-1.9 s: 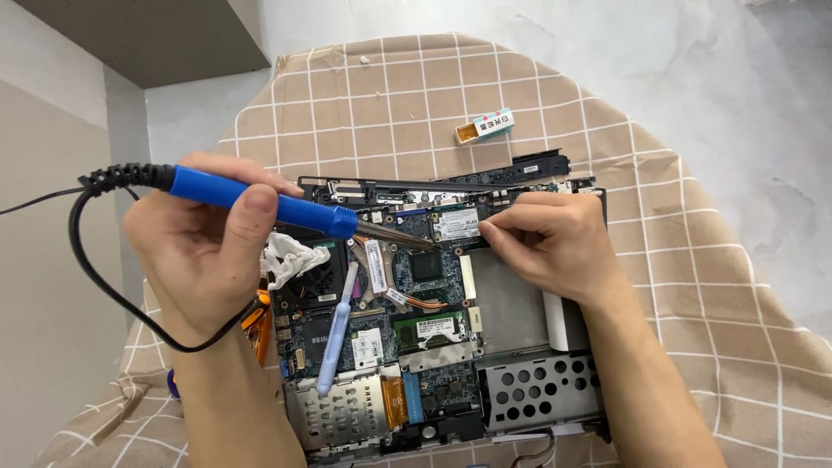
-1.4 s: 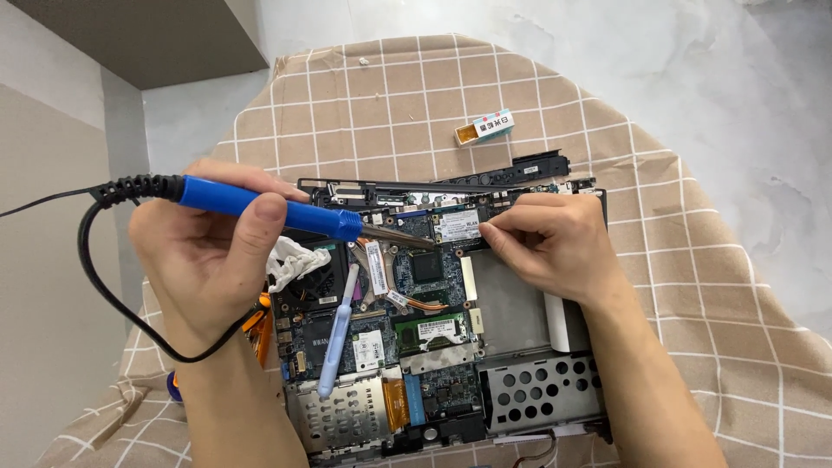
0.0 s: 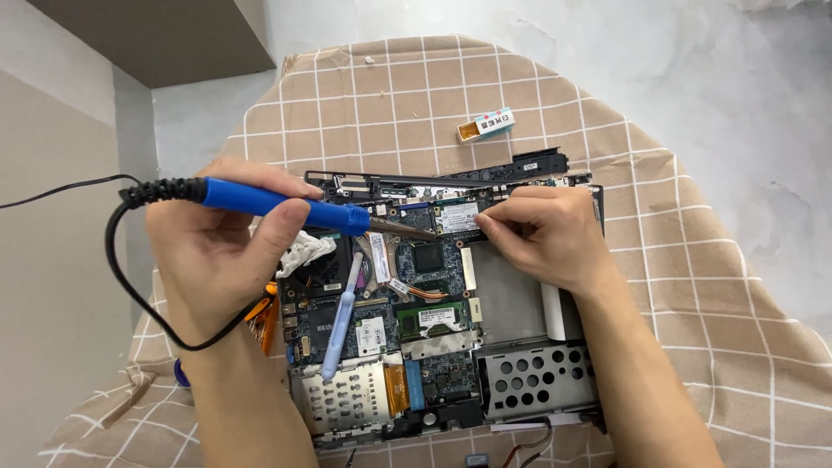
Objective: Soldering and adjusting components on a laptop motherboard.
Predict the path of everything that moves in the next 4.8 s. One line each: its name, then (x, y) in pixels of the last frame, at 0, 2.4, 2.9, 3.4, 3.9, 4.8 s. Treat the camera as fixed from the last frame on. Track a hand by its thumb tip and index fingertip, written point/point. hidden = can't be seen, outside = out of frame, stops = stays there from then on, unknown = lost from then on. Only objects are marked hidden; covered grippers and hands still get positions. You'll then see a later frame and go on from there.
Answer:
blue soldering iron: (309, 213) (287, 279) (297, 263) (310, 242) (327, 215) (318, 232)
left hand: (307, 207)/(296, 189) (238, 319)/(234, 250) unknown
right hand: (483, 219)/(485, 225) (479, 225)/(484, 228) (476, 222)/(481, 228) (479, 226)/(484, 236) (494, 225)/(501, 237) (498, 222)/(503, 235)

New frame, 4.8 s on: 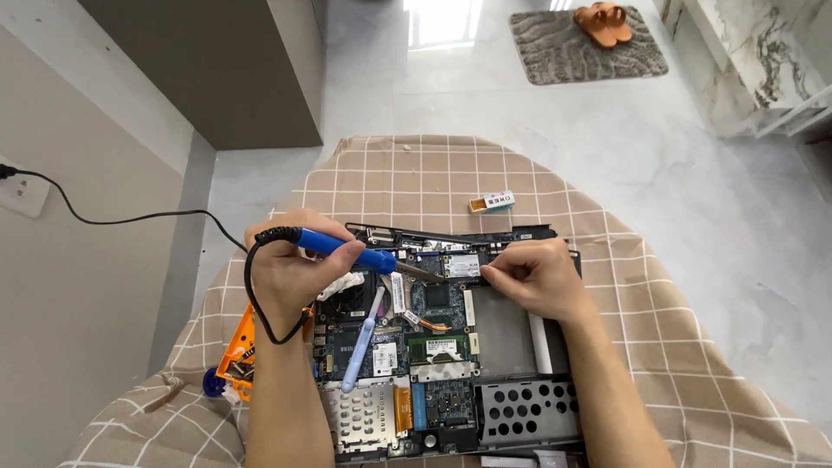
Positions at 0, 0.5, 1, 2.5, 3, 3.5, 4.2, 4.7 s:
blue soldering iron: (354, 255) (353, 251) (347, 256) hidden hidden (364, 306) (350, 301) (336, 304)
left hand: (363, 239)/(354, 240) (353, 238)/(353, 242) (344, 254)/(338, 240) unknown

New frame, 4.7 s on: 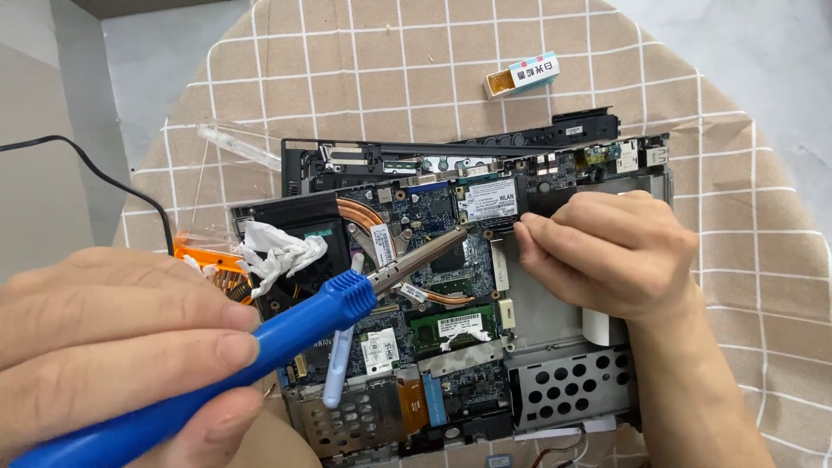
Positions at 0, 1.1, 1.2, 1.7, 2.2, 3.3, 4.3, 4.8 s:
blue soldering iron: (279, 338) (237, 332) (230, 331) (201, 327) (218, 291) (258, 284) stops
thin solder wire: (504, 230) (491, 245) (493, 244) (532, 260) (493, 230) (475, 231) stops
left hand: (270, 404)/(230, 362) (248, 340)/(201, 324) (240, 342)/(192, 326) (147, 353)/(128, 320) (208, 285)/(157, 270) (271, 262)/(230, 261) (260, 262)/(239, 255) (261, 262)/(231, 258)
right hand: (520, 221)/(527, 236) (503, 245)/(511, 255) (507, 245)/(516, 255) (549, 250)/(556, 236) (511, 230)/(507, 228) (490, 223)/(498, 249) stops

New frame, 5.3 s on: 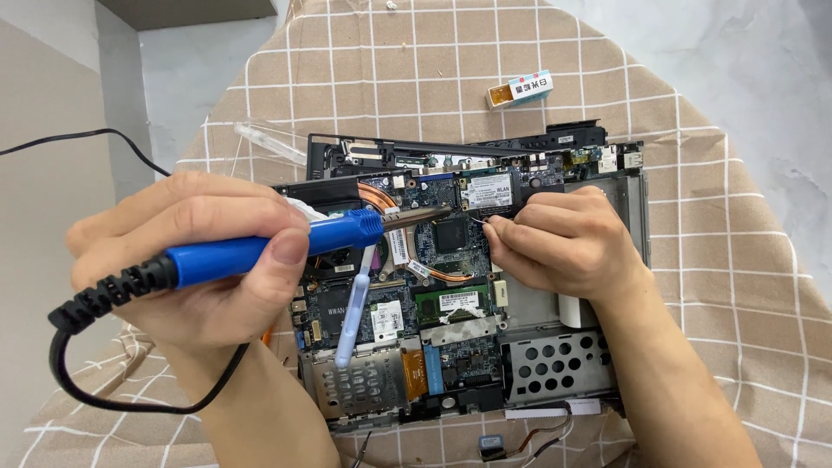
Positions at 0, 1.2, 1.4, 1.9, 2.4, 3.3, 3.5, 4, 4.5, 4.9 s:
blue soldering iron: (307, 239) (304, 247) (307, 247) (310, 247) (291, 253) (302, 251) stops
left hand: (308, 221)/(285, 221) (303, 237)/(282, 228) (305, 240)/(287, 229) (310, 238)/(292, 228) (291, 235)/(268, 235) (304, 240)/(280, 235) (304, 240)/(280, 235) (308, 241)/(284, 232) stops

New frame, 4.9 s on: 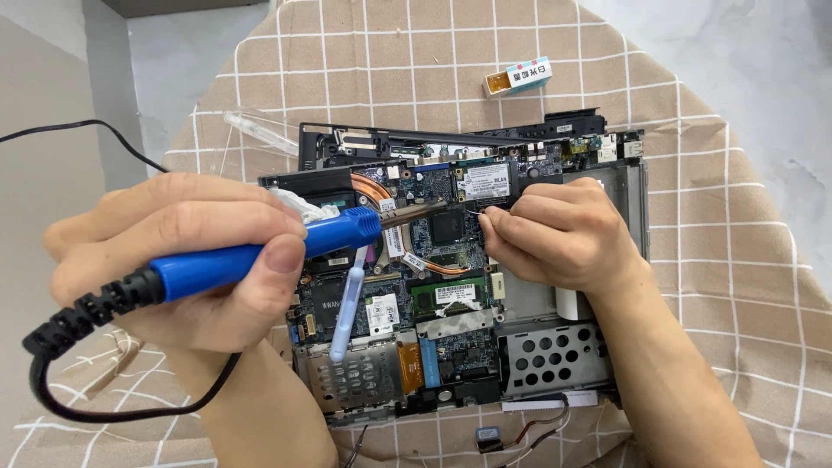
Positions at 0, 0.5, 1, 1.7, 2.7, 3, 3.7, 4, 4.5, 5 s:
blue soldering iron: (299, 243) (290, 236) (144, 230) (215, 264) (319, 240) (317, 241) (277, 223) stops
thin solder wire: (473, 212) (486, 214) (532, 252) (499, 227) (486, 227) (485, 227) (492, 219) (490, 221) (491, 219) (498, 214)
white card with dark stripe: (569, 304) (569, 304) (569, 304) (590, 294) (576, 292) stops
left hand: (302, 236)/(281, 225) (274, 226)/(266, 233) outside/(39, 196) (87, 257)/(119, 230) (330, 224)/(314, 202) (320, 224)/(305, 206) (266, 201)/(253, 184) (269, 206)/(253, 188) (255, 193)/(248, 181) (263, 193)/(251, 181)
right hand: (491, 204)/(497, 230) (496, 210)/(503, 225) (546, 235)/(546, 225) (516, 238)/(516, 236) (495, 227)/(497, 223) (496, 223)/(498, 223) (508, 208)/(511, 208) (507, 208)/(511, 208) (507, 210)/(511, 206) (514, 202)/(515, 201)

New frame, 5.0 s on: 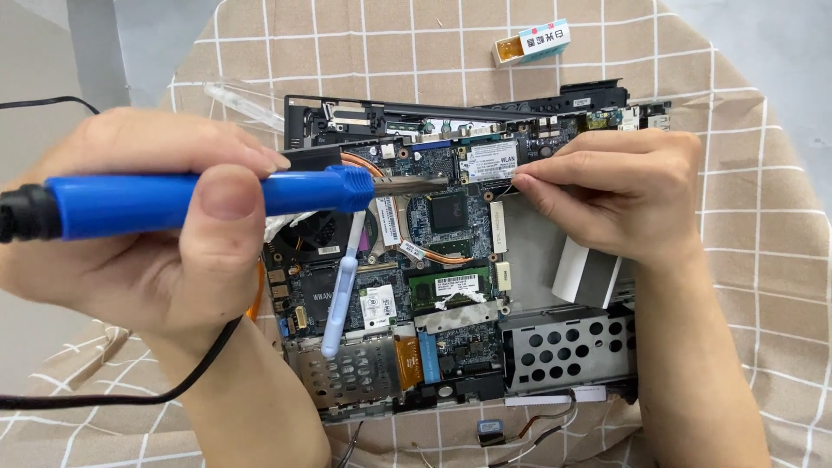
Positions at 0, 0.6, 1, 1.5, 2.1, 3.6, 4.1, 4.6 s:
blue soldering iron: (266, 195) (281, 240) (310, 235) (328, 234) (146, 164) (140, 160) (152, 163) (167, 168)
thin solder wire: (504, 191) (505, 237) (498, 232) (500, 220) (513, 174) (432, 172) (431, 179) (434, 172)
left hand: (245, 161)/(231, 147) (263, 212)/(258, 200) (303, 207)/(300, 189) (339, 208)/(329, 198) (1, 140)/(71, 143) (66, 114)/(97, 111) (81, 111)/(114, 125) (109, 122)/(136, 124)
right hand: (522, 178)/(524, 177) (517, 226)/(530, 237) (512, 219)/(515, 223) (513, 207)/(521, 219) (530, 181)/(551, 176) (451, 185)/(457, 182) (458, 178)/(477, 153) (452, 174)/(474, 157)

